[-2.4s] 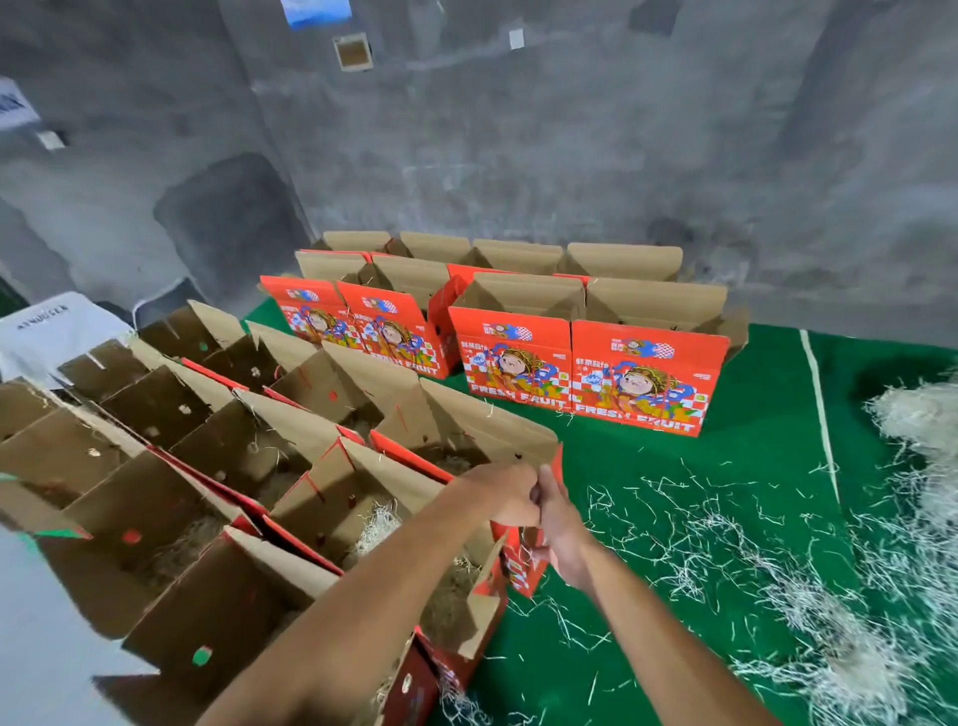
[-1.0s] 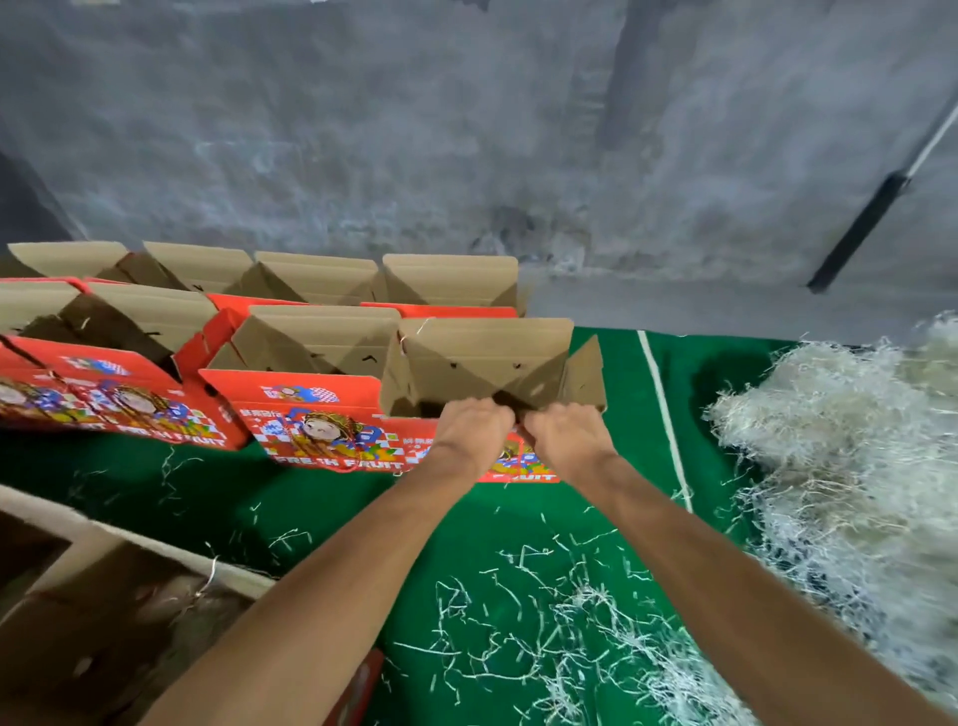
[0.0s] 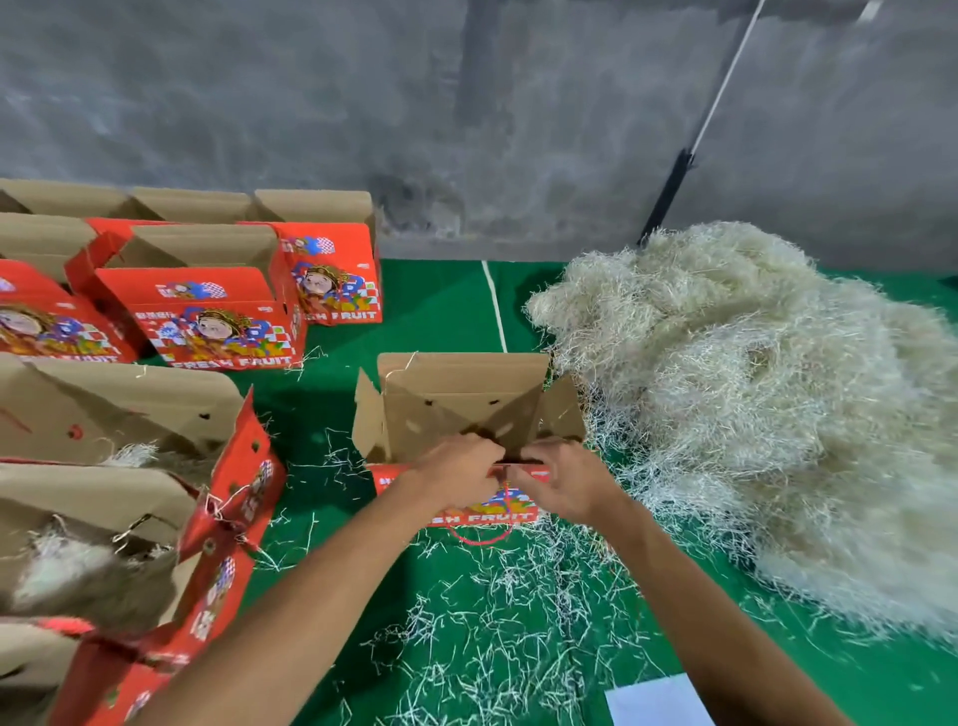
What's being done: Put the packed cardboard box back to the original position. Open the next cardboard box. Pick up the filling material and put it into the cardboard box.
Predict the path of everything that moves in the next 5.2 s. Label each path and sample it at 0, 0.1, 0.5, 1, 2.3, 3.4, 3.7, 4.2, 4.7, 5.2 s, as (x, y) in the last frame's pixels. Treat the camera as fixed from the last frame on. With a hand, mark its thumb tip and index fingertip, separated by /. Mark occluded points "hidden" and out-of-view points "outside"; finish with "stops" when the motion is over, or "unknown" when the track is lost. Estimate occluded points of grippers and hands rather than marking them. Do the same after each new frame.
red cardboard fruit box: (464, 439) (462, 437) (458, 431) (458, 427) (454, 464) stops
bunch of pale shredded paper filling: hidden hidden hidden hidden (723, 368) (553, 356) (452, 370) (420, 410) (426, 394) (411, 371)
left hand: (493, 481)/(489, 483) (502, 499)/(496, 470) (490, 496)/(498, 451) (479, 477)/(488, 470) (739, 365)/(684, 321) (522, 348)/(536, 354) (401, 338)/(408, 338) (332, 345)/(347, 381) (388, 350)/(406, 372) (426, 321)/(379, 333)
right hand: (507, 463)/(516, 468) (512, 457)/(520, 482) (513, 483)/(517, 444) (519, 475)/(514, 466) (753, 360)/(767, 357) (640, 337)/(607, 357) (458, 324)/(478, 328) (484, 343)/(473, 381) (438, 348)/(437, 363) (447, 317)/(407, 355)

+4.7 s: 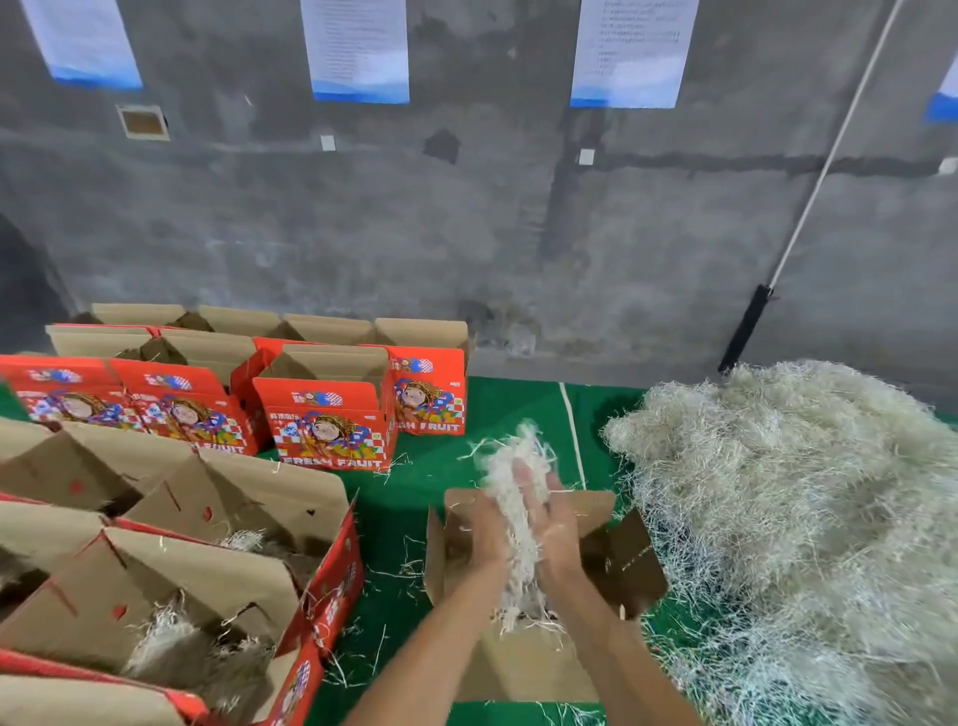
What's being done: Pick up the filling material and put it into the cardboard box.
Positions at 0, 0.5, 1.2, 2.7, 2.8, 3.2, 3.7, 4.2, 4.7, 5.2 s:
bunch of pale shredded paper filling: (516, 516) (505, 493) (521, 483) (552, 479) (533, 485) (527, 477) (549, 514) (547, 517) (531, 553) (522, 567)
left hand: (485, 470)/(501, 494) (524, 449)/(476, 453) (452, 458)/(460, 454) (486, 443)/(480, 463) (513, 483)/(496, 502) (457, 463)/(469, 459) (463, 468)/(473, 495) (454, 465)/(468, 491) (505, 544)/(477, 523) (509, 567)/(499, 561)
right hand: (531, 473)/(529, 487) (542, 446)/(502, 477) (564, 428)/(558, 449) (577, 500)/(570, 492) (557, 467)/(550, 473) (608, 458)/(585, 458) (622, 496)/(614, 498) (631, 525)/(627, 523) (567, 540)/(580, 579) (560, 584)/(556, 590)

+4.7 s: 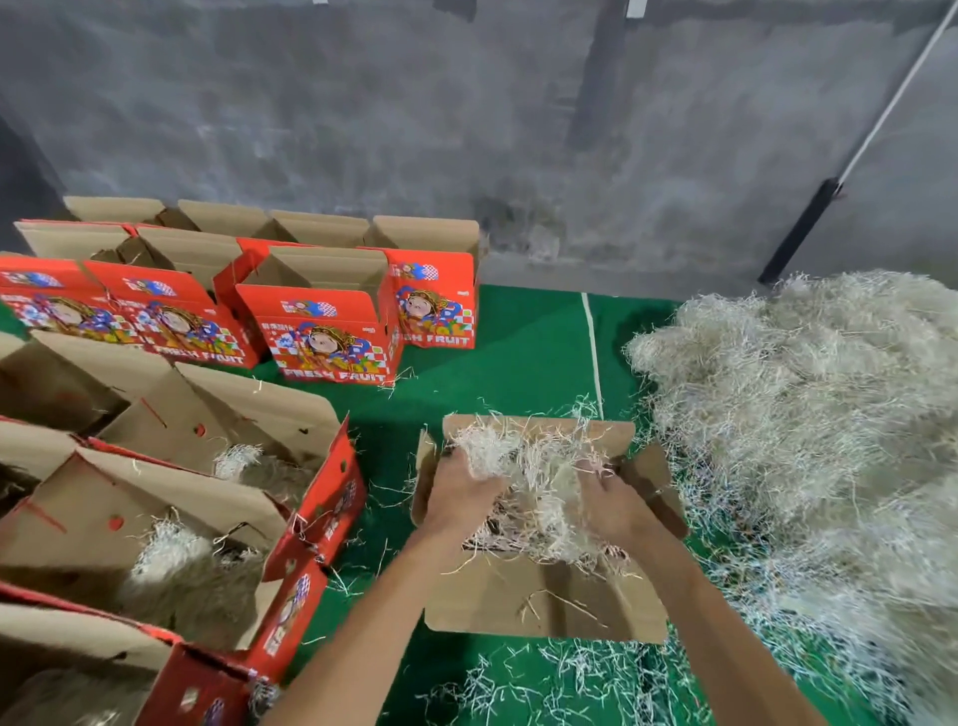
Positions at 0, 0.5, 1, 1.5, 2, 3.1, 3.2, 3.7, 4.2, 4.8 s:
bunch of pale shredded paper filling: (536, 486) (526, 496) (530, 524) (532, 536) (521, 535) (531, 560) (531, 557) (525, 547) stops
left hand: (507, 477)/(478, 453) (511, 497)/(502, 490) (513, 515)/(523, 520) (478, 542)/(496, 508) (481, 536)/(478, 512) (478, 562)/(481, 551) (481, 574)/(477, 572) (468, 553)/(458, 545) (488, 558)/(483, 558) (493, 551)/(487, 537)
right hand: (578, 475)/(588, 515) (566, 515)/(562, 520) (539, 537)/(536, 534) (543, 575)/(562, 561) (528, 571)/(534, 550) (580, 584)/(584, 582) (578, 582)/(580, 575) (573, 574)/(567, 552) (551, 576)/(558, 579) (571, 542)/(572, 544)

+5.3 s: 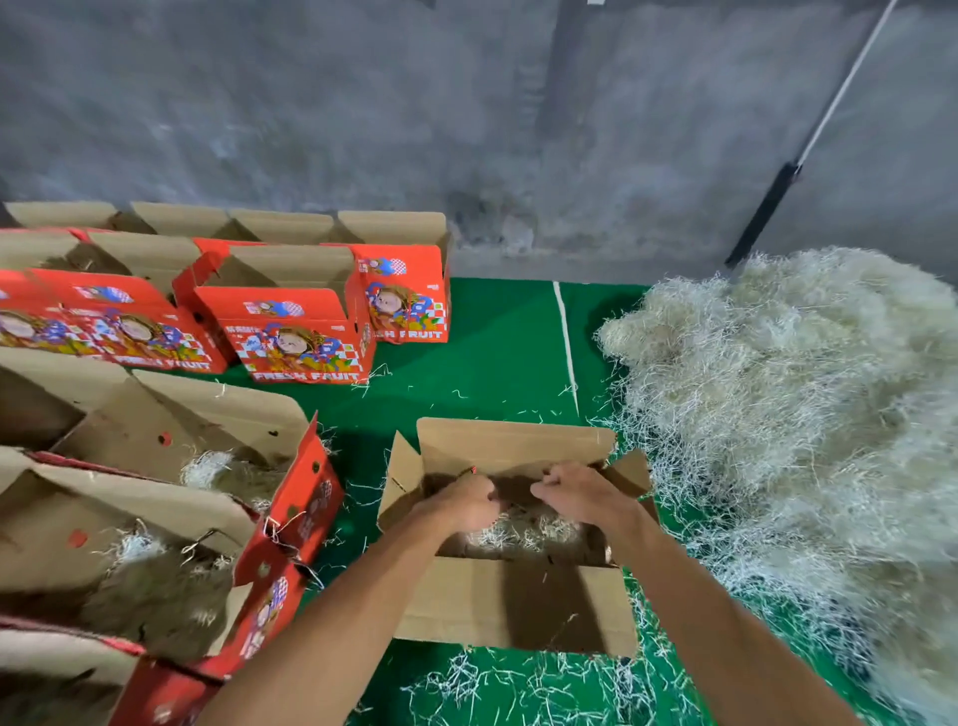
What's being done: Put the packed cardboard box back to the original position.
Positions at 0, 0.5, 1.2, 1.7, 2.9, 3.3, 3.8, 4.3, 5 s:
red cardboard fruit box: (516, 527) (513, 534) (492, 526) (489, 499) (286, 377) (203, 363) (189, 348) stops
red cardboard fruit box: (289, 317) (289, 317) (289, 317) (289, 317) (289, 317) (289, 317) (289, 317) (300, 316) (523, 448)
bunch of pale shredded paper filling: (519, 531) (506, 533) (492, 539) hidden hidden hidden hidden hidden hidden
left hand: (493, 504)/(487, 516) (577, 593)/(569, 565) (461, 602)/(517, 561) (469, 510)/(497, 490) (250, 369)/(255, 365) (143, 356)/(140, 354) (206, 319)/(211, 325) (240, 312)/(253, 319) (522, 426)/(530, 438)
right hand: (537, 489)/(546, 510) (627, 504)/(660, 474) (591, 505)/(598, 509) (600, 502)/(594, 506) (346, 381)/(347, 397) (250, 388)/(256, 380) (277, 296)/(280, 297) (337, 307)/(345, 320) (593, 489)/(599, 492)

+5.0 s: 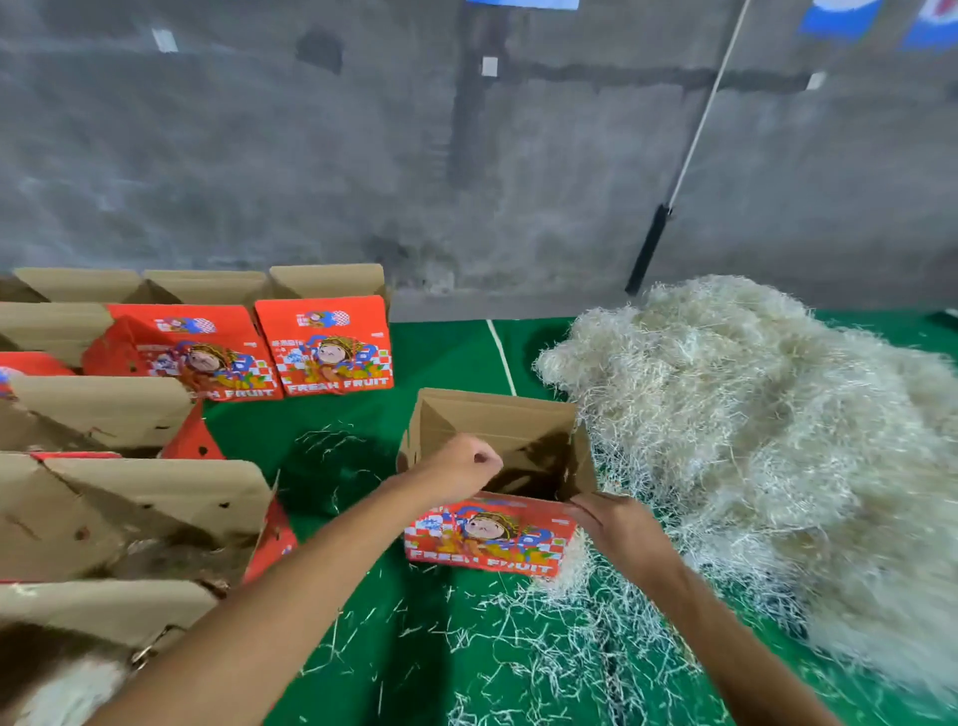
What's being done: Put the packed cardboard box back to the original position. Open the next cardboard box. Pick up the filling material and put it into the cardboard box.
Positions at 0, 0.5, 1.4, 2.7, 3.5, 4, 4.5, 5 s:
red cardboard fruit box: (494, 482) (509, 529) (511, 537) (542, 546) stops
bunch of pale shredded paper filling: hidden hidden hidden (758, 434) (581, 414) (500, 441) (490, 416) (549, 495)
left hand: (500, 461)/(507, 471) (604, 575)/(578, 562) (612, 523)/(615, 512) (725, 438)/(711, 436) (545, 364)/(564, 374) (488, 371)/(492, 393) (433, 406)/(459, 428) (617, 439)/(551, 432)
right hand: (570, 510)/(574, 511) (630, 559)/(597, 550) (616, 513)/(601, 502) (753, 433)/(742, 433) (649, 401)/(641, 430) (514, 343)/(487, 356) (555, 387)/(535, 381) (599, 408)/(581, 420)

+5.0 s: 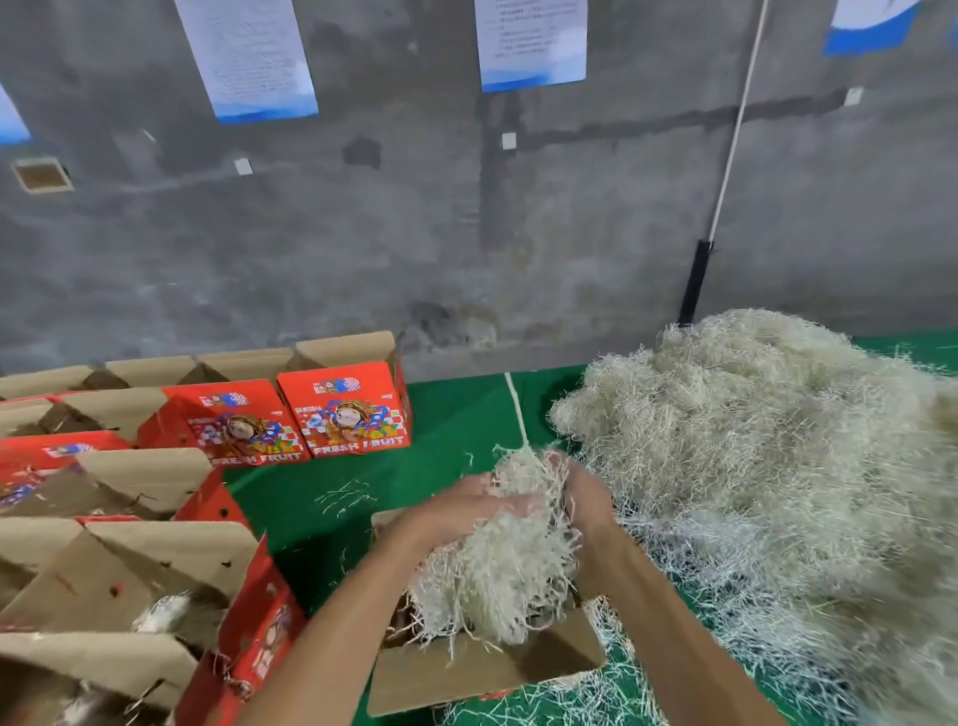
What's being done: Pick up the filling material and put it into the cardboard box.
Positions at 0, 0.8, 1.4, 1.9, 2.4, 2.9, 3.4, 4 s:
bunch of pale shredded paper filling: (497, 554) (482, 487) (548, 455) (486, 519) (479, 558) (469, 557) (479, 552) (472, 539)
left hand: (543, 494)/(507, 488) (482, 428)/(457, 445) (519, 408)/(522, 427) (445, 524)/(450, 530) (467, 516)/(444, 532) (456, 529)/(464, 552) (390, 519)/(393, 555) (425, 508)/(395, 535)
right hand: (552, 461)/(541, 474) (633, 426)/(622, 448) (612, 482)/(612, 486) (537, 458)/(537, 487) (532, 518)/(526, 541) (500, 547)/(492, 552) (529, 542)/(532, 549) (533, 518)/(531, 544)

